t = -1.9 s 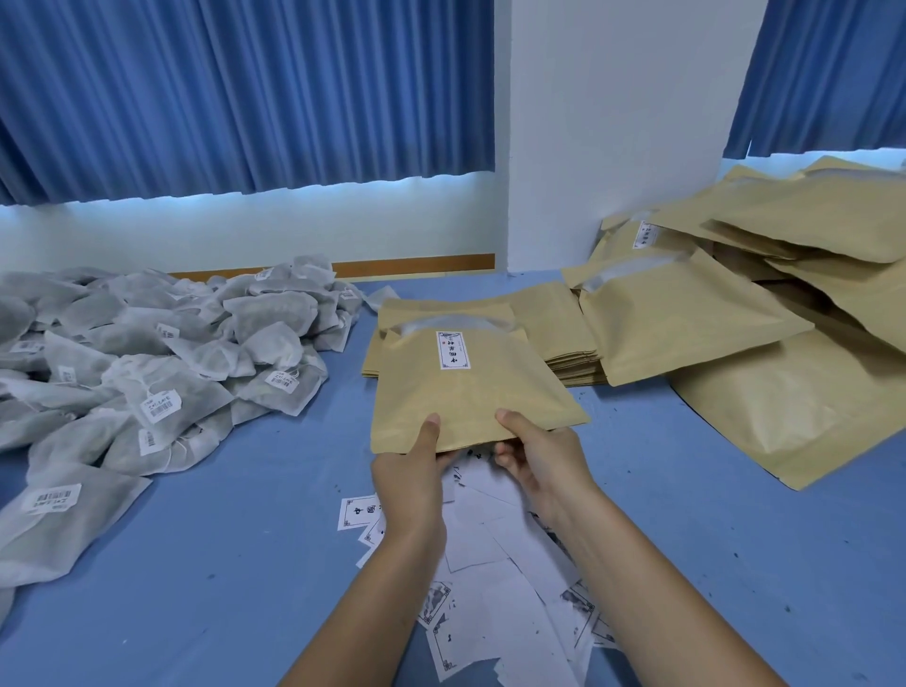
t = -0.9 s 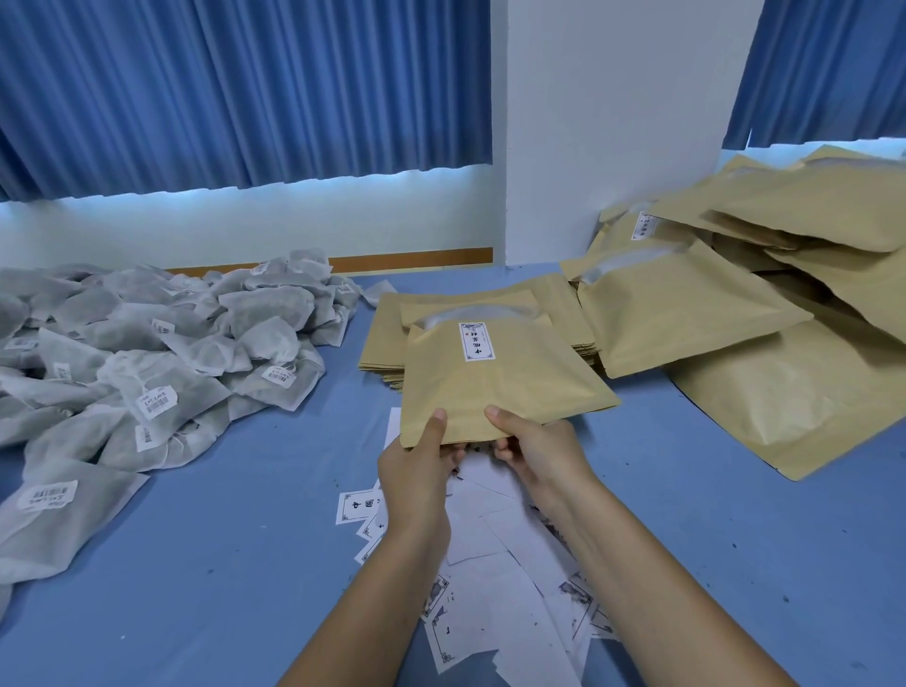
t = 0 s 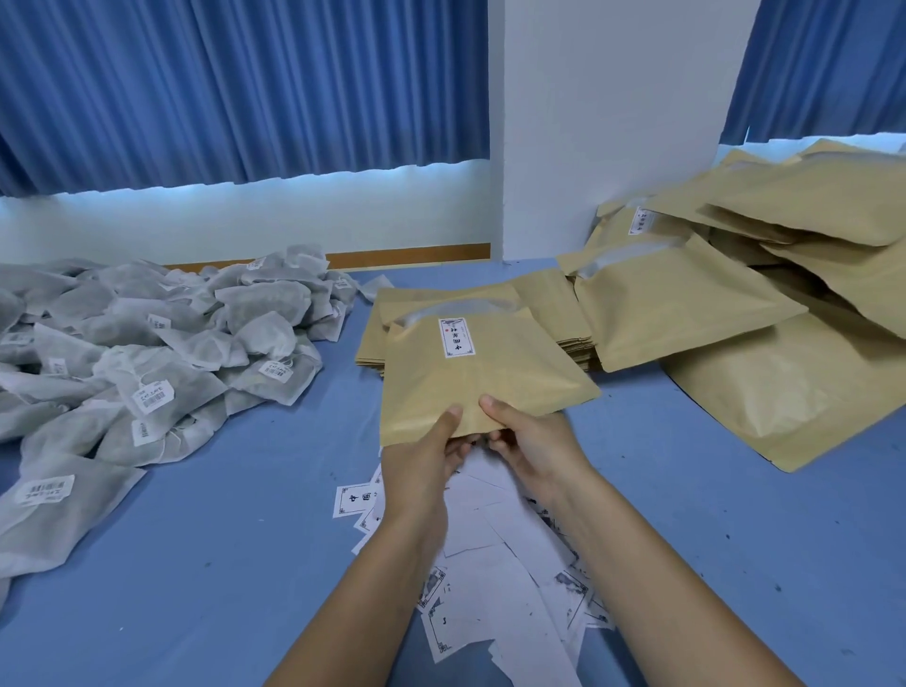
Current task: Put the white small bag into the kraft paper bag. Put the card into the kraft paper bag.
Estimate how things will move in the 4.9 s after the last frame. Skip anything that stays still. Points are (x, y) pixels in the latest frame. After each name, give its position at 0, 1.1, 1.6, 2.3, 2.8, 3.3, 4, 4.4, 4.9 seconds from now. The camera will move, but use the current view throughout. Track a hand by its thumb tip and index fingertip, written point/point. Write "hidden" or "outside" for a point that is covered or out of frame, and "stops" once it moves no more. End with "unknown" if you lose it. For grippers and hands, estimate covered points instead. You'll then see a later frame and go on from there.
kraft paper bag with white label: (474, 365) (452, 364) (506, 295) outside outside outside hidden hidden hidden
bunch of white sachets: hidden hidden hidden hidden hidden hidden (173, 384) (256, 410) (261, 427)
left hand: (458, 409)/(447, 404) (394, 403)/(412, 399) (451, 341)/(450, 323) outside outside (628, 331)/(624, 302) (206, 352)/(194, 333) (267, 407)/(283, 391) (222, 416)/(214, 394)
right hand: (478, 401)/(482, 400) (519, 383)/(509, 397) (614, 344)/(585, 357) outside outside (597, 335)/(567, 327) (322, 400)/(339, 380) (280, 379)/(326, 337) (276, 373)/(304, 360)

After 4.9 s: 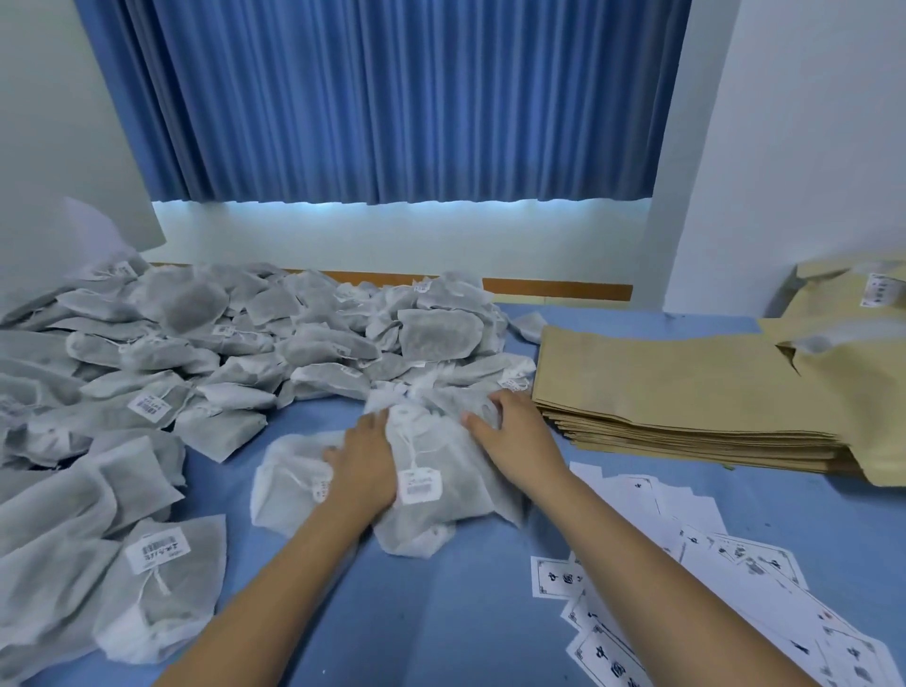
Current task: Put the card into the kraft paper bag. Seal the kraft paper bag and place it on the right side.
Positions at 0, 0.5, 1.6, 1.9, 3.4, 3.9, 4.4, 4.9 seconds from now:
plain kraft paper bag: (672, 384) (672, 384) (664, 379) (663, 380) (653, 415) (679, 423) (656, 421) (682, 402)
bunch of white sachets: (432, 460) (447, 401) (439, 561) stops
left hand: (399, 442)/(390, 416) (454, 335)/(443, 316) (610, 449)/(593, 417) (593, 458)/(587, 423) (721, 516)/(722, 504) (730, 522)/(716, 510) (702, 491)/(689, 468) (654, 497)/(721, 457)
right hand: (465, 410)/(485, 398) (449, 359)/(476, 328) (757, 414)/(799, 422) (788, 422)/(826, 420) (736, 514)/(733, 498) (734, 537)/(716, 514) (727, 518)/(710, 510) (789, 536)/(761, 528)

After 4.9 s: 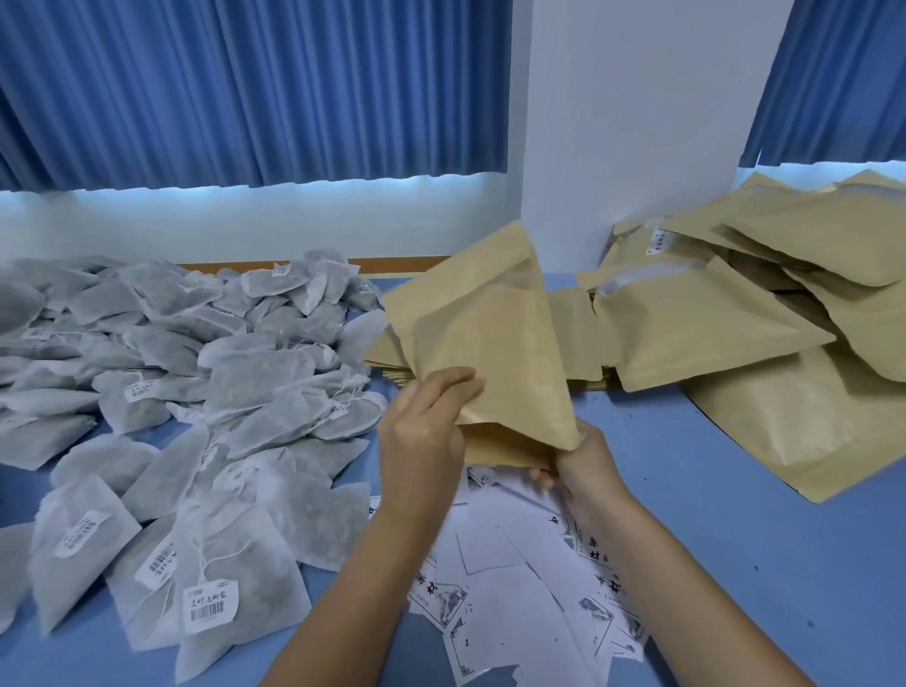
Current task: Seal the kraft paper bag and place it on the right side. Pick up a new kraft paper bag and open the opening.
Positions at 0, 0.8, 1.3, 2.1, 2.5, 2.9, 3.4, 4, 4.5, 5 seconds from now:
plain kraft paper bag: (488, 347) (533, 364) (551, 350) (503, 357) (533, 363) (533, 367) (533, 364) (550, 343) (526, 345) (553, 358)
small white sachet: (323, 411) (370, 397) (406, 388) (478, 380) (513, 375) hidden hidden hidden hidden hidden
handful of white sachets: hidden hidden hidden (308, 468) (308, 468) (340, 481) (357, 404) (531, 424) (553, 390) (565, 371)
white printed card: hidden hidden hidden hidden hidden hidden hidden hidden (502, 494) (536, 495)
left hand: (432, 425)/(476, 383) (383, 416)/(372, 374) (401, 392)/(386, 364) (511, 365)/(491, 345) (419, 449)/(411, 439) (333, 531)/(354, 448) (383, 422)/(350, 395) (531, 464)/(551, 405) (522, 362)/(511, 343) (546, 490)/(546, 456)
right hand: (554, 440)/(529, 437) (563, 410)/(557, 402) (572, 393)/(558, 388) (525, 417)/(507, 398) (546, 414)/(530, 410) (546, 415)/(534, 412) (548, 409)/(535, 411) (544, 424)/(536, 404) (549, 411)/(530, 387) (579, 400)/(569, 391)

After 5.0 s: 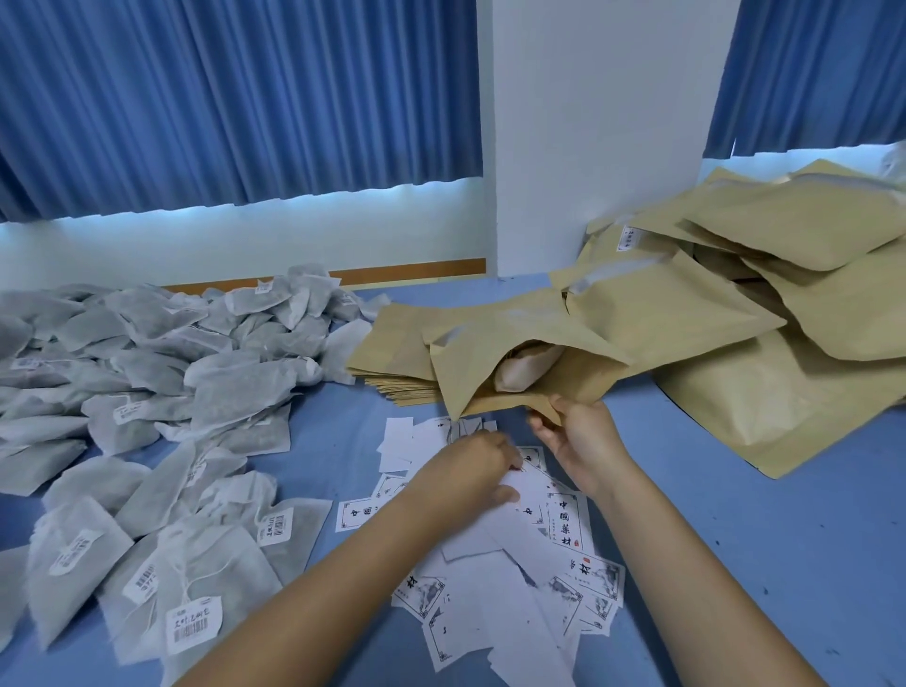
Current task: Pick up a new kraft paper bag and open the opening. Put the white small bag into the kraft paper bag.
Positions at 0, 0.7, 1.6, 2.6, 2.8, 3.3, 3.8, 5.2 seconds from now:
plain kraft paper bag: (521, 357) (518, 335) (516, 356) (500, 367) (484, 370) (459, 372) (465, 374) (480, 381)
white printed card: (512, 489) hidden (502, 360) hidden hidden hidden hidden hidden
left hand: (520, 483)/(521, 451) (512, 345)/(525, 352) (532, 387)/(502, 393) (515, 407)/(517, 436) (477, 382)/(495, 400) (433, 411)/(439, 413) (441, 420)/(443, 417) (466, 427)/(479, 441)
right hand: (548, 395)/(538, 387) (533, 398)/(522, 381) (526, 413)/(525, 401) (550, 385)/(534, 390) (530, 393)/(519, 400) (537, 408)/(541, 411) (530, 410)/(534, 413) (485, 427)/(486, 423)

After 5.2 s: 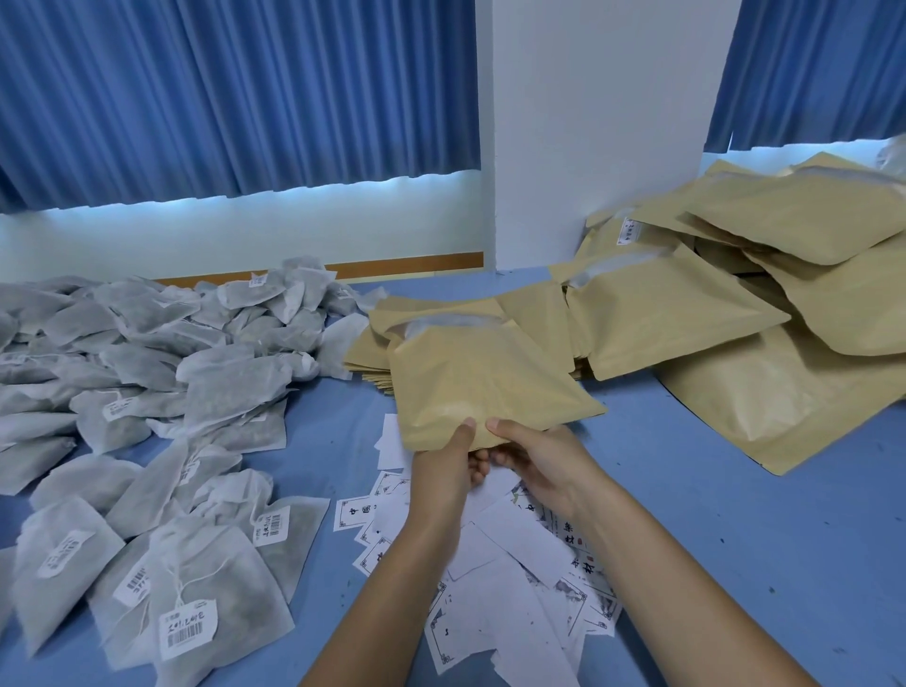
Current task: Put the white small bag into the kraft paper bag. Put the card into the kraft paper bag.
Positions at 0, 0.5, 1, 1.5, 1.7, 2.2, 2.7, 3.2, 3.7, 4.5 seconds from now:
plain kraft paper bag: (481, 377) (508, 372) (501, 369) (486, 377) (482, 365) (724, 266) outside (818, 239) stops
plain kraft paper bag: (538, 319) (538, 319) (538, 319) (538, 319) (538, 319) (538, 319) (538, 319) (468, 326) (496, 334) (480, 351)
left hand: (467, 423)/(481, 437) (464, 423)/(476, 436) (468, 418)/(476, 433) (457, 424)/(461, 424) (450, 409)/(448, 377) (702, 319)/(714, 280) outside/(821, 180) (553, 376)/(514, 358) (463, 397)/(473, 413) (477, 441)/(478, 430)
right hand: (486, 423)/(487, 419) (488, 426)/(493, 413) (497, 412)/(494, 406) (556, 405)/(559, 403) (566, 407)/(565, 409) (847, 345)/(870, 359) outside (680, 380)/(660, 367) (525, 397)/(522, 411) (507, 412)/(493, 404)

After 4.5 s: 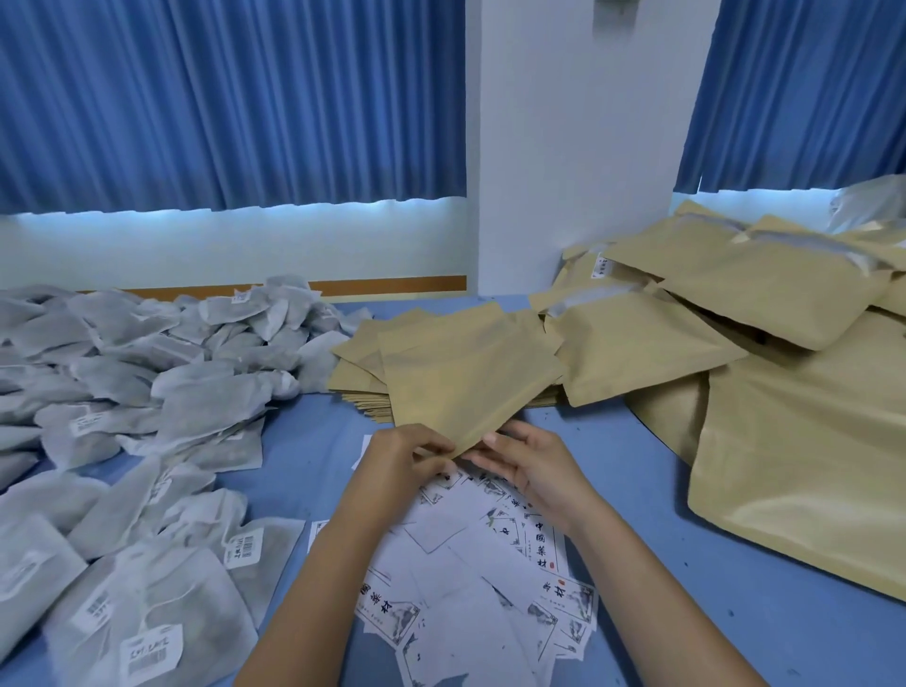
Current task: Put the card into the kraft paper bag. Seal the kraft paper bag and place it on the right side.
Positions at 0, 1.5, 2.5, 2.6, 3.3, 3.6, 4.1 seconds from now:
plain kraft paper bag: (460, 375) (439, 384) (449, 391) (445, 393) (409, 395) (442, 394) (433, 391)
left hand: (455, 464)/(456, 453) (455, 452)/(458, 445) (447, 437)/(453, 457) (443, 440)/(449, 462) (390, 439)/(405, 417) (415, 441)/(453, 405) (312, 487)/(248, 463)
right hand: (484, 436)/(472, 427) (487, 436)/(473, 437) (469, 441)/(471, 458) (467, 441)/(470, 457) (468, 462)/(466, 483) (498, 460)/(480, 465) (481, 426)/(470, 425)

